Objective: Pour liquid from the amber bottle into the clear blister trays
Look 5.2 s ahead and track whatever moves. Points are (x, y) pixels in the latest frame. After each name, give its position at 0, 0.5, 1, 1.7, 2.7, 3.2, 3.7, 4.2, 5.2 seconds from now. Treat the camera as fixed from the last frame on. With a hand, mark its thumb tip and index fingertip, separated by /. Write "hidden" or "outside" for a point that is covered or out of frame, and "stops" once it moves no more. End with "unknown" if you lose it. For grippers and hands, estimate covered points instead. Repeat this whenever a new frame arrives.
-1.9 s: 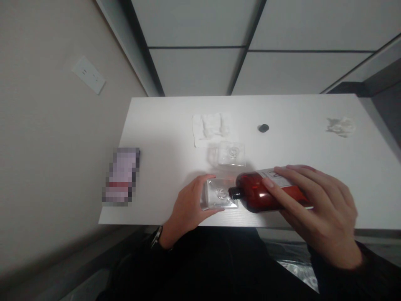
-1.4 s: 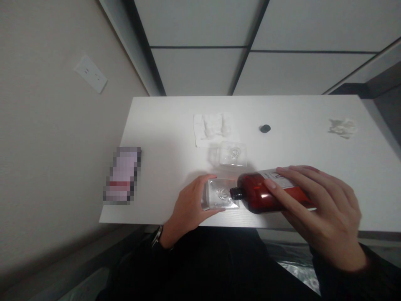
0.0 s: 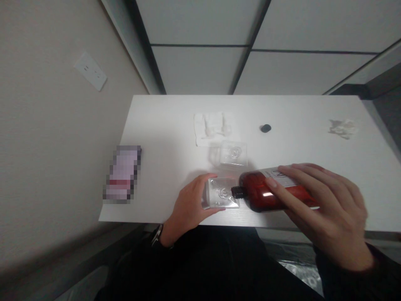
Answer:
amber bottle: (273, 190) (274, 189) (274, 189) (271, 190) (298, 177) (300, 177) (299, 179) (297, 180) (287, 186)
clear square container: (222, 192) (222, 193) (222, 193) (220, 191) (205, 183) (205, 178) (205, 173) (210, 172) (216, 185)
clear square container: (232, 153) (232, 153) (232, 153) (232, 153) (246, 166) (244, 185) (255, 187) stops
left hand: (223, 210)/(217, 178) (223, 209)/(217, 178) (223, 209)/(217, 178) (221, 208)/(214, 178) (226, 172)/(228, 133) (225, 181)/(232, 144) (216, 185)/(203, 136) (222, 185)/(218, 136) (226, 200)/(232, 169)
right hand: (288, 186)/(266, 178) (288, 185)/(268, 179) (290, 187)/(267, 181) (268, 192)/(284, 172) (280, 188)/(307, 164) (282, 186)/(308, 164) (279, 184)/(308, 164) (275, 184)/(306, 164) (293, 184)/(306, 173)

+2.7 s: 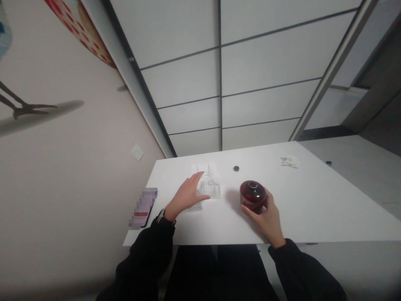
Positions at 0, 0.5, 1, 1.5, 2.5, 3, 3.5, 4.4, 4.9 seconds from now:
amber bottle: (253, 196) (254, 195) (254, 197) (252, 198) (236, 197) (236, 194) stops
clear square container: (195, 205) (195, 202) (195, 198) (197, 197) (203, 207) stops
clear square container: (211, 187) (210, 198) (207, 194) stops
left hand: (208, 197)/(205, 173) (210, 205)/(210, 180) (203, 208)/(191, 176) (207, 207)/(199, 175) (211, 219)/(209, 193) stops
right hand: (242, 204)/(257, 187) (242, 202)/(258, 186) (242, 202)/(258, 187) (241, 203)/(255, 186) (246, 199)/(233, 185) (247, 197)/(230, 184) (247, 195)/(229, 184) stops

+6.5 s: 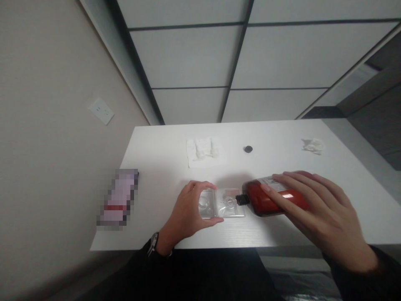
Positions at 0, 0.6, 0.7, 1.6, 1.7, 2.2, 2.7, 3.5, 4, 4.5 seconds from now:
amber bottle: (277, 195) (279, 194) (279, 193) (282, 192) (283, 191) (284, 191) (284, 190) (281, 190) (278, 190) (272, 189)
right hand: (287, 193)/(269, 186) (294, 195)/(265, 186) (293, 194)/(266, 185) (299, 193)/(274, 186) (300, 192)/(274, 186) (301, 192)/(272, 187) (299, 192)/(267, 185) (300, 191)/(263, 186) (299, 191)/(263, 188) (292, 191)/(249, 186)

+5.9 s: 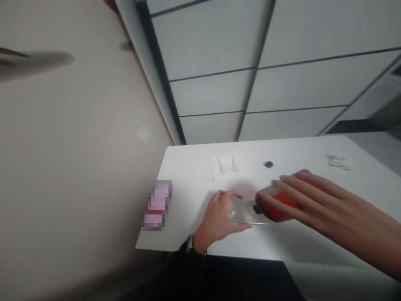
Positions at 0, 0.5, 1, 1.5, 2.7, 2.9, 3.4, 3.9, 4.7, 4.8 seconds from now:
amber bottle: (285, 198) (316, 199) (316, 200) (325, 198) stops
clear square container: (234, 211) (225, 205) (227, 205) (223, 206) (233, 212) (233, 212) (234, 211) stops
small white tissue wad: (216, 166) (216, 166) (216, 166) (218, 161) (263, 211) (261, 215) (249, 196) (245, 195) (244, 219) (240, 213)
left hand: (251, 230)/(242, 200) (244, 221)/(240, 197) (255, 226)/(254, 195) (228, 166)/(225, 158) (254, 229)/(249, 195) (252, 229)/(247, 194) (253, 229)/(247, 193) (250, 226)/(246, 191) (243, 224)/(248, 216) (241, 216)/(245, 209)
right hand: (305, 209)/(265, 203) (302, 210)/(318, 185) (305, 207)/(322, 187) (331, 210)/(356, 195) (277, 216)/(264, 205) (272, 215)/(260, 208) (262, 211)/(250, 201) (256, 197)/(247, 195) (279, 222)/(273, 215) (277, 217)/(272, 204)

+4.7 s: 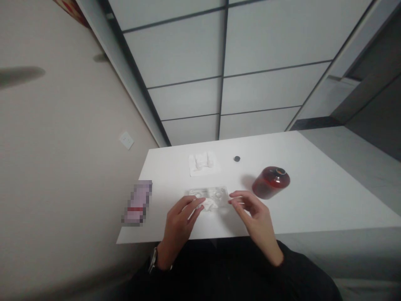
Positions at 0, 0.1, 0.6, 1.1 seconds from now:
small white tissue wad: (209, 204) (207, 200) (216, 200) (206, 204)
left hand: (201, 205)/(206, 199) (202, 201)/(207, 195) (214, 202)/(217, 203) (198, 208)/(205, 203)
right hand: (228, 200)/(227, 196) (230, 198)/(229, 189) (220, 203)/(220, 185) (221, 204)/(220, 193)

